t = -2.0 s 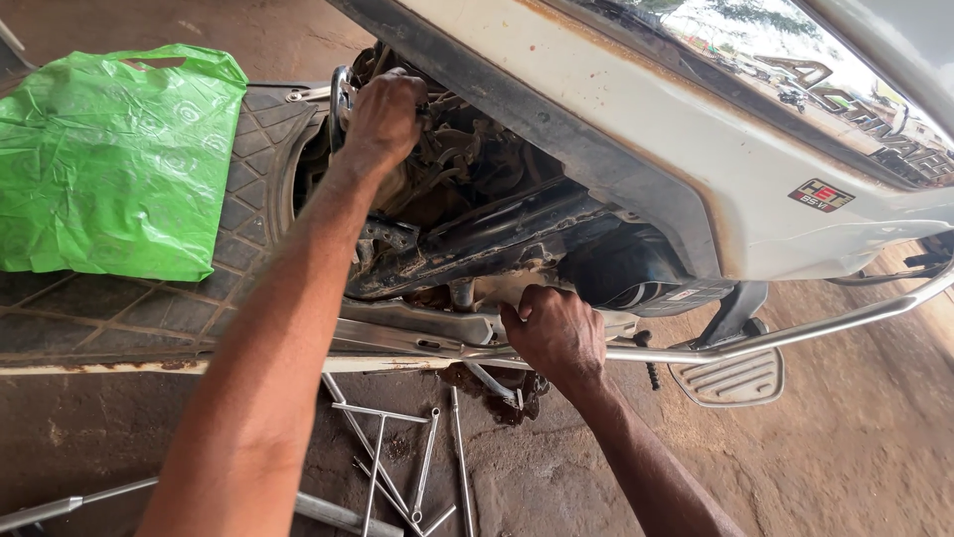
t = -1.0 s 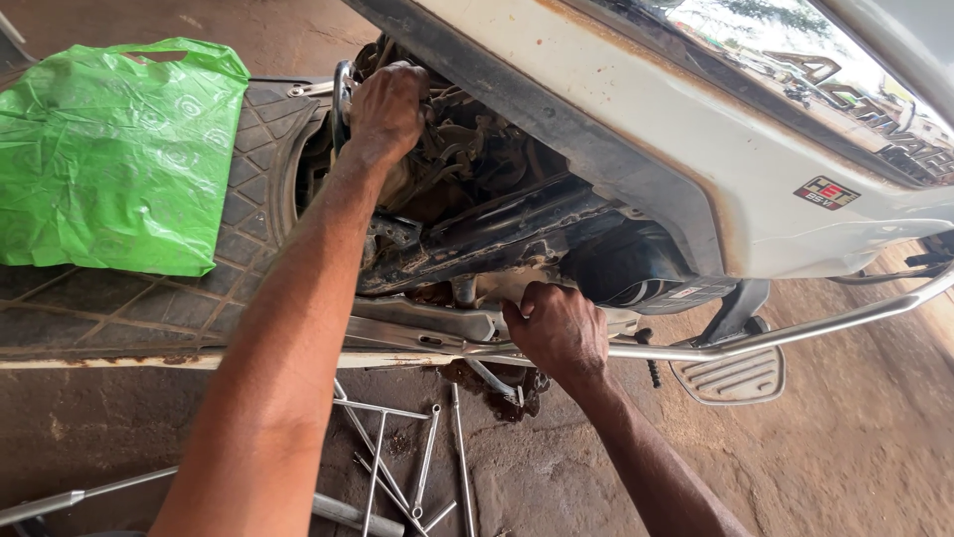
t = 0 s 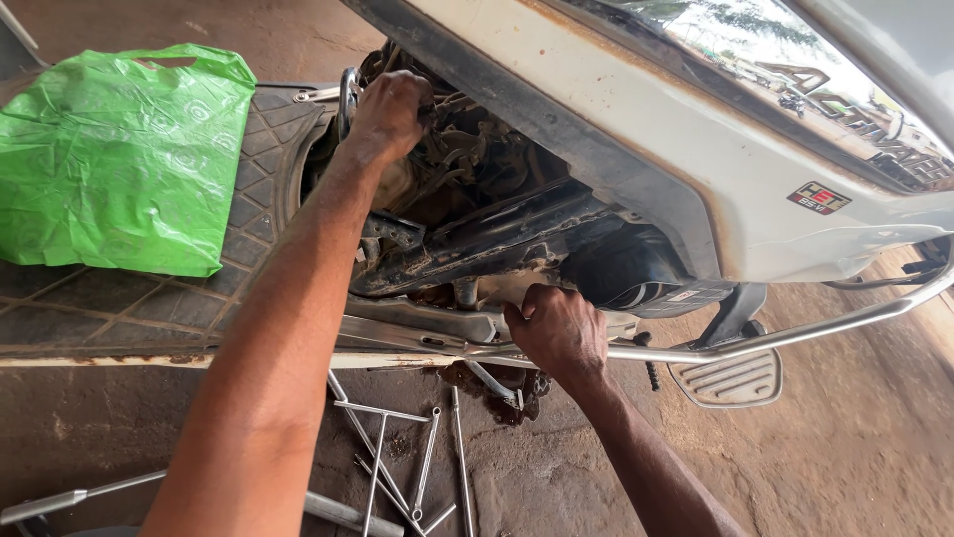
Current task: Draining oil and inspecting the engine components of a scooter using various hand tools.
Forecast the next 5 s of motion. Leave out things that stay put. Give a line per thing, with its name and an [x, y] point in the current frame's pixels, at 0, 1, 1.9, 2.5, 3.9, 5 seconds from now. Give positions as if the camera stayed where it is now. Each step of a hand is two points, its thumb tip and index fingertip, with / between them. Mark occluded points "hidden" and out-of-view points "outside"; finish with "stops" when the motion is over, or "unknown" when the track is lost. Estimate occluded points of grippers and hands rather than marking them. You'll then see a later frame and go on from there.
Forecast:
left hand: [427, 122]/[427, 100] [449, 316]/[451, 288] [477, 374]/[476, 326] [467, 369]/[472, 326] [470, 354]/[474, 331] [474, 358]/[478, 341]
right hand: [508, 308]/[526, 315] [499, 300]/[517, 309] [518, 333]/[525, 316] [511, 482]/[510, 451] [508, 448]/[508, 428] [568, 377]/[571, 355]

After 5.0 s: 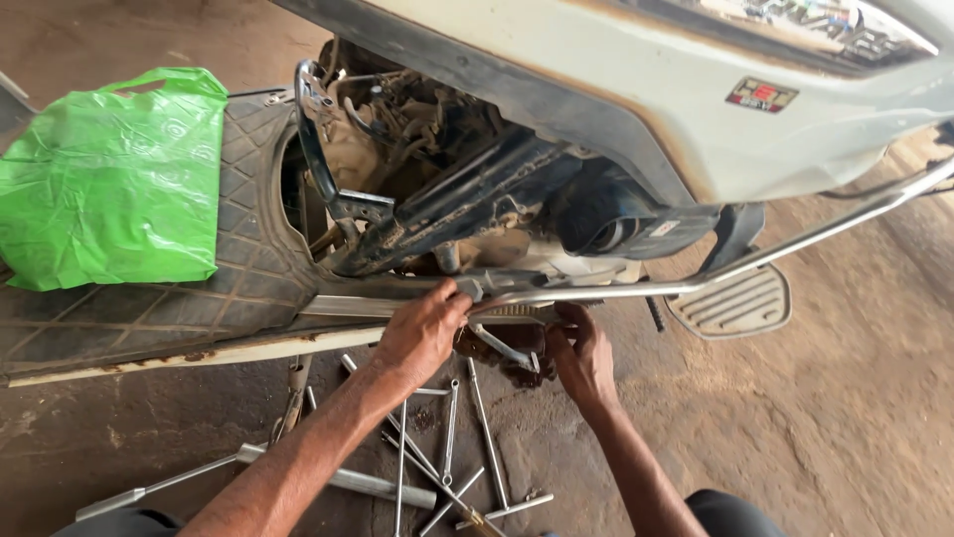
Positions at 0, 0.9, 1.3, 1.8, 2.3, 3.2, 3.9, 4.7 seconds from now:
left hand: [461, 319]/[463, 303] [455, 319]/[469, 300] [465, 320]/[467, 304] [465, 332]/[472, 307] [469, 329]/[473, 307] [454, 290]/[450, 286] [340, 251]/[350, 229] [343, 251]/[357, 236]
right hand: [556, 327]/[559, 307] [532, 335]/[546, 314] [530, 335]/[546, 315] [535, 327]/[542, 316] [524, 342]/[540, 309] [523, 345]/[539, 303] [517, 347]/[533, 306] [515, 350]/[531, 307]

